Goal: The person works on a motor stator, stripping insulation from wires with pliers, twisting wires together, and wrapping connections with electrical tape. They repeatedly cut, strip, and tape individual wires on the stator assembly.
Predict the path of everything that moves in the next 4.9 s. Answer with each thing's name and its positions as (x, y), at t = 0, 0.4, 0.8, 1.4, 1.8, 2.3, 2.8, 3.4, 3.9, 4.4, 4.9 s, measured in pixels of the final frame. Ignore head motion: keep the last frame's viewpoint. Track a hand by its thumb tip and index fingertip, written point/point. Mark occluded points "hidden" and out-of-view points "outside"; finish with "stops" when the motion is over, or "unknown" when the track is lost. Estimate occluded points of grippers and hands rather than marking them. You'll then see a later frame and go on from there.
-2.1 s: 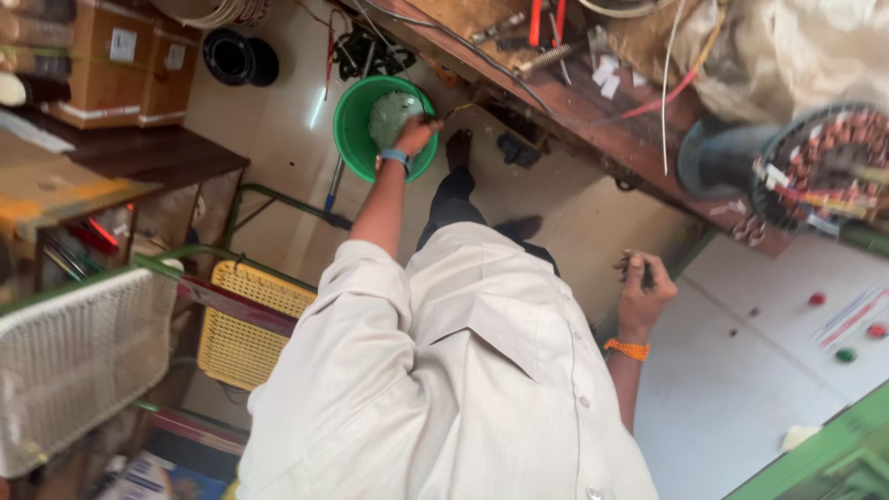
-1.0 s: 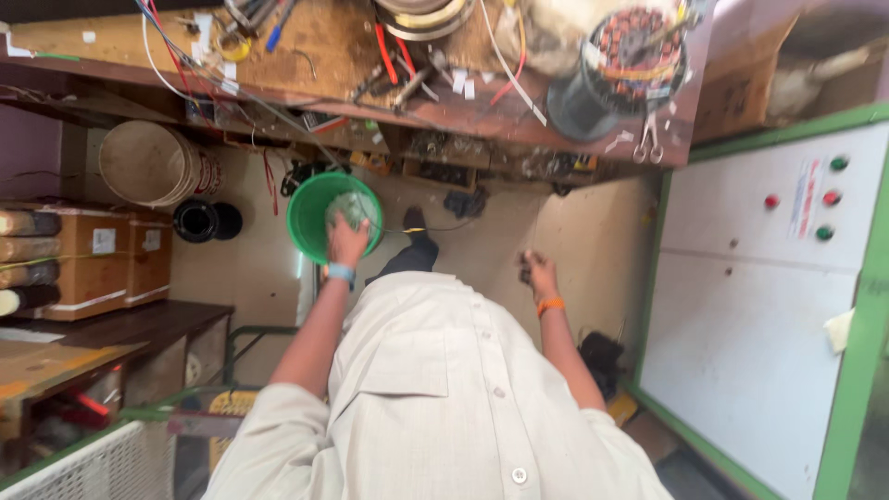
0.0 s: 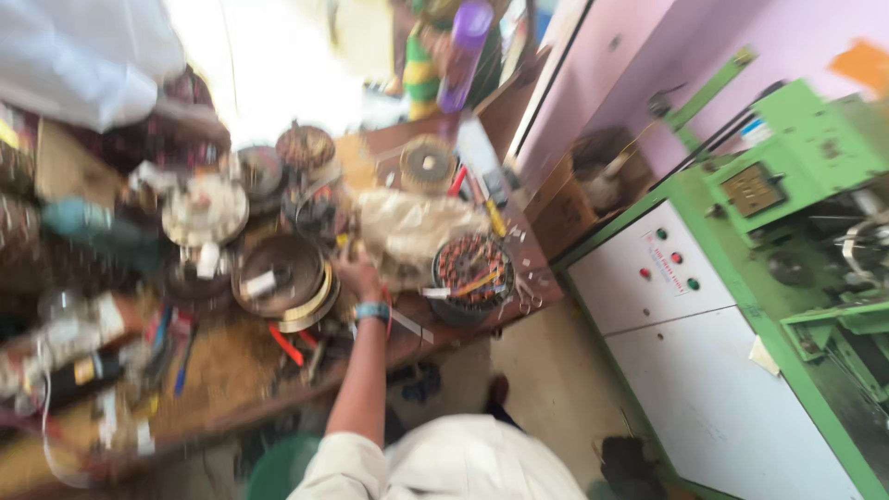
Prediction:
yellow alligator clip with red lead: (343, 250) (400, 301) (471, 366) (527, 280) (478, 302) (503, 280) (492, 268) (510, 277) (503, 274) (501, 294) (489, 292)
short dark rod tool: (595, 388) (617, 347) (495, 352) (498, 314) (500, 286) (503, 251) (488, 259) (506, 286) (503, 284) (497, 282) (482, 273)
motor stator with copper coils: (471, 272) (471, 272) (471, 272) (471, 272) (438, 289) (433, 285) (433, 282) stops
right hand: (543, 413)/(543, 417) (600, 327)/(593, 327) (513, 351)/(490, 349) (531, 248)/(510, 250) (477, 269)/(461, 272) (482, 262)/(473, 265) (469, 271)/(473, 275) (486, 277)/(481, 274) (507, 259)/(488, 259) (498, 282)/(486, 280) (484, 280)/(480, 282)

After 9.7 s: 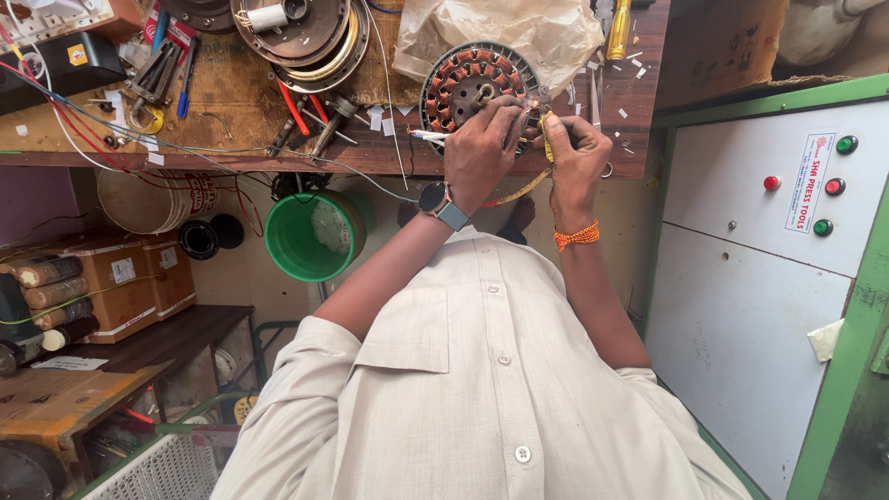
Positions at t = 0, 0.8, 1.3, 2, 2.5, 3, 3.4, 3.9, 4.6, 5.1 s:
yellow alligator clip with red lead: (547, 137) (554, 135) (551, 148) (532, 161) stops
short dark rod tool: (542, 107) (561, 98) (561, 117) (534, 130) (526, 126) stops
left hand: (523, 121)/(519, 110) (518, 134)/(518, 111) (512, 135)/(508, 125) stops
right hand: (550, 117)/(540, 122) (564, 114)/(552, 118) (555, 129)/(547, 132) (538, 141)/(524, 145) stops

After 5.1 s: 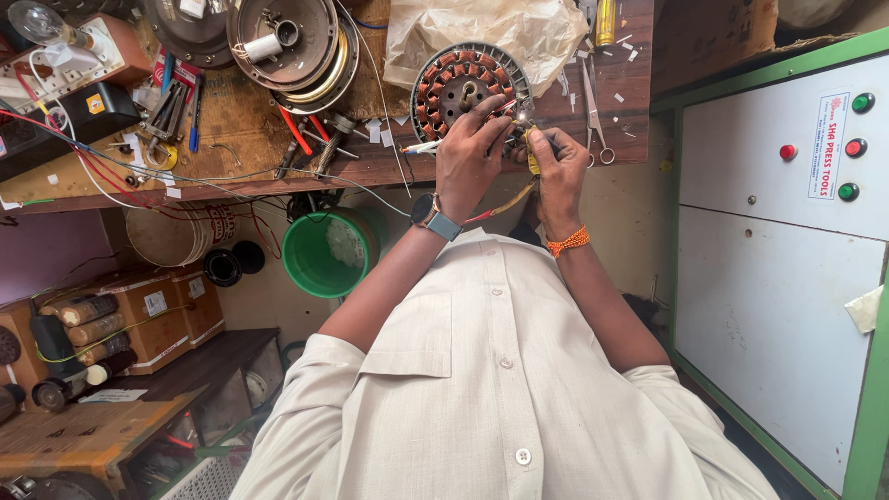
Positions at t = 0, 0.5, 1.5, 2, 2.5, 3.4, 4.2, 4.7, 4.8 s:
yellow alligator clip with red lead: (533, 153) (539, 150) (555, 129) (543, 132) (524, 136) (520, 135) stops
short dark rod tool: (525, 121) (538, 119) (567, 93) (559, 95) (530, 96) (519, 97) stops
motor stator with copper coils: (471, 100) (472, 97) (455, 79) stops
left hand: (503, 135)/(507, 119) (510, 129)/(504, 107) (503, 119)/(502, 107) (491, 124)/(489, 110) (486, 112)/(479, 112) stops
right hand: (534, 133)/(523, 140) (542, 128)/(530, 135) (566, 114)/(557, 110) (558, 116)/(547, 111) (528, 115)/(523, 114) (519, 107)/(512, 115) stops

